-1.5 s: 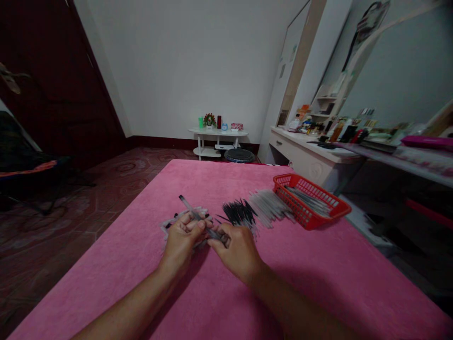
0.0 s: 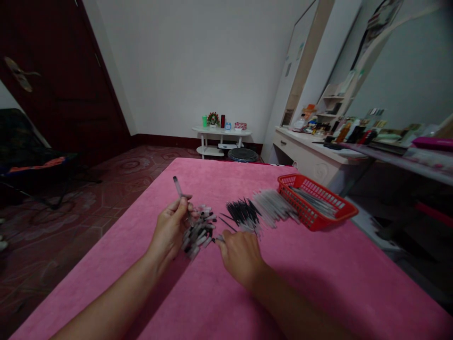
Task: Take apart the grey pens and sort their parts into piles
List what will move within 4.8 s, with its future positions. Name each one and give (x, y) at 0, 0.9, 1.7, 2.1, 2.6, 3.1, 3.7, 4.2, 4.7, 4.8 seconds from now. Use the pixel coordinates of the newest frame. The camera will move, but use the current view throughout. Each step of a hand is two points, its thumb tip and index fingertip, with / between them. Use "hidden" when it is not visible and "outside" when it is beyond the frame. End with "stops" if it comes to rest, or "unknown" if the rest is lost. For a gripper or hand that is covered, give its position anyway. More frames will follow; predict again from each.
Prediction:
grey pen (barrel): (181, 196) (217, 222) (216, 222) (216, 224) (217, 225) (213, 223) (205, 219) (203, 217) (176, 194) (166, 189)
thin black ink refill: hidden hidden hidden hidden hidden hidden hidden (227, 220) (212, 224) (228, 217)
left hand: (192, 199)/(192, 198) (206, 227)/(217, 219) (205, 227)/(216, 219) (206, 229)/(217, 222) (206, 228)/(215, 223) (206, 226)/(212, 228) (212, 218)/(214, 225) (212, 221)/(212, 214) (171, 186)/(169, 191) (161, 182)/(156, 186)
right hand: (221, 244)/(226, 244) (230, 220)/(230, 229) (228, 222)/(230, 227) (229, 223)/(229, 227) (230, 226)/(230, 224) (238, 223)/(233, 220) (225, 238)/(222, 235) (230, 225)/(230, 224) (226, 243)/(222, 244) (234, 233)/(231, 233)

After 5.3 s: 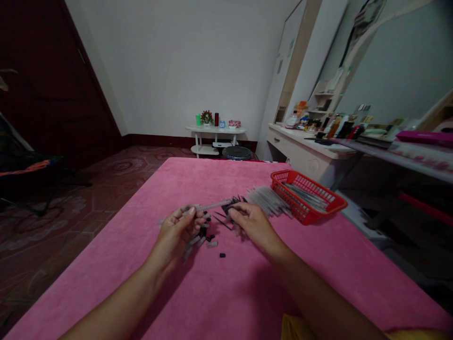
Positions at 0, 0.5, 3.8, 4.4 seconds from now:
grey pen (barrel): (211, 206) (225, 213) hidden hidden
bunch of grey pens: (306, 195) (306, 195) (307, 190) (302, 167)
left hand: (198, 211)/(196, 210) (212, 227)/(210, 227) (238, 260)/(238, 262) (239, 261)/(239, 263)
right hand: (229, 211)/(225, 214) (228, 210)/(231, 209) (302, 195)/(298, 192) (295, 171)/(297, 173)

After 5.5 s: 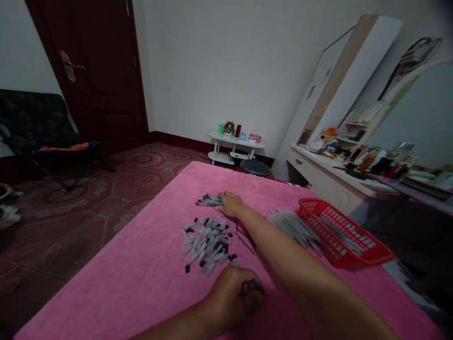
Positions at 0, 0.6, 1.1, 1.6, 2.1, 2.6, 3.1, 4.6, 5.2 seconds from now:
bunch of grey pens: (212, 201) (221, 205) stops
grey pen (barrel): hidden hidden (267, 234) (242, 249) (201, 211) (216, 222) (233, 229) (235, 250) (236, 250)
left hand: (254, 303)/(266, 301) (259, 301)/(265, 303) (267, 292)/(266, 297) (245, 251)/(242, 237) (205, 212)/(207, 211) (222, 224)/(221, 220) (236, 239)/(239, 237) (224, 255)/(233, 247) (224, 256)/(233, 248)
right hand: (215, 208)/(219, 197) (270, 218)/(266, 216) (283, 248)/(281, 246) (258, 264)/(246, 274) (236, 295)/(233, 299) (242, 268)/(241, 260) (248, 255)/(244, 249) (256, 251)/(256, 260) (255, 253)/(255, 261)

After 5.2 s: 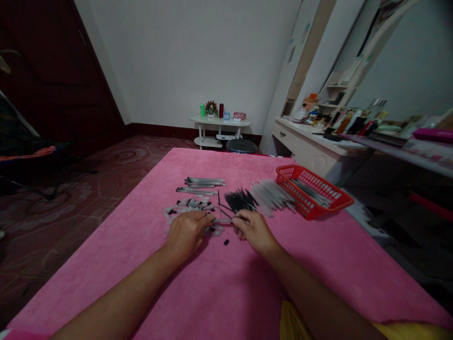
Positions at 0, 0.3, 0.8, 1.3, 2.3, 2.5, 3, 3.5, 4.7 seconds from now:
grey pen (barrel): (216, 221) (213, 216) (216, 218) (205, 209) (209, 218) (211, 218) (225, 223) (220, 223) (270, 202)
thin black ink refill: hidden hidden (233, 217) (264, 191) hidden hidden hidden hidden hidden
left hand: (206, 228)/(214, 219) (205, 224)/(212, 213) (206, 227)/(213, 217) (199, 214)/(206, 208) (216, 216)/(210, 211) (216, 216)/(212, 212) (224, 226)/(229, 219) (219, 218)/(215, 218) (221, 219)/(220, 217)
right hand: (233, 219)/(234, 226) (238, 220)/(235, 217) (233, 218)/(231, 224) (276, 190)/(276, 197) (225, 230)/(222, 225) (227, 229)/(223, 228) (247, 218)/(241, 218) (226, 236)/(227, 230) (272, 206)/(277, 206)

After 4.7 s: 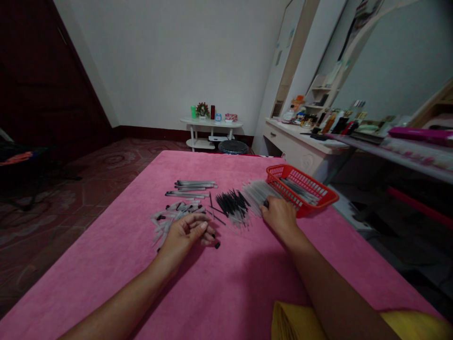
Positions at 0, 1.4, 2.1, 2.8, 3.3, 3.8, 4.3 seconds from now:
grey pen (barrel): hidden (191, 188) (185, 210) (200, 212) (204, 217) stops
left hand: (210, 223)/(210, 220) (194, 213)/(192, 200) (192, 209)/(192, 212) (191, 217)/(200, 209) (193, 223)/(201, 212) stops
right hand: (263, 206)/(268, 205) (207, 199)/(207, 200) (194, 231)/(202, 249) (224, 202)/(221, 216) (219, 212)/(219, 222) (220, 217)/(218, 220) (218, 216)/(219, 217)

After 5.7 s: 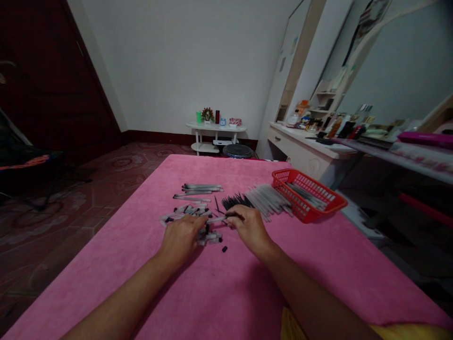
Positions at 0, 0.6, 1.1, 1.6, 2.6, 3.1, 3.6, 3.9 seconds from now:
grey pen (barrel): (213, 219) (208, 217) (210, 220) (214, 219) (190, 208) (194, 214) (204, 221) (209, 213)
thin black ink refill: hidden hidden hidden (231, 219) (238, 195) (238, 209) hidden hidden
left hand: (195, 230)/(206, 220) (204, 219)/(204, 225) (206, 224)/(207, 225) (203, 222)/(209, 220) (190, 211)/(193, 210) (200, 211)/(197, 209) (209, 220)/(205, 220) (198, 211)/(199, 209)
right hand: (231, 218)/(224, 218) (237, 210)/(232, 210) (224, 219)/(222, 214) (231, 218)/(231, 219) (254, 196)/(256, 197) (242, 214)/(244, 215) (215, 229)/(215, 227) (227, 215)/(227, 213)

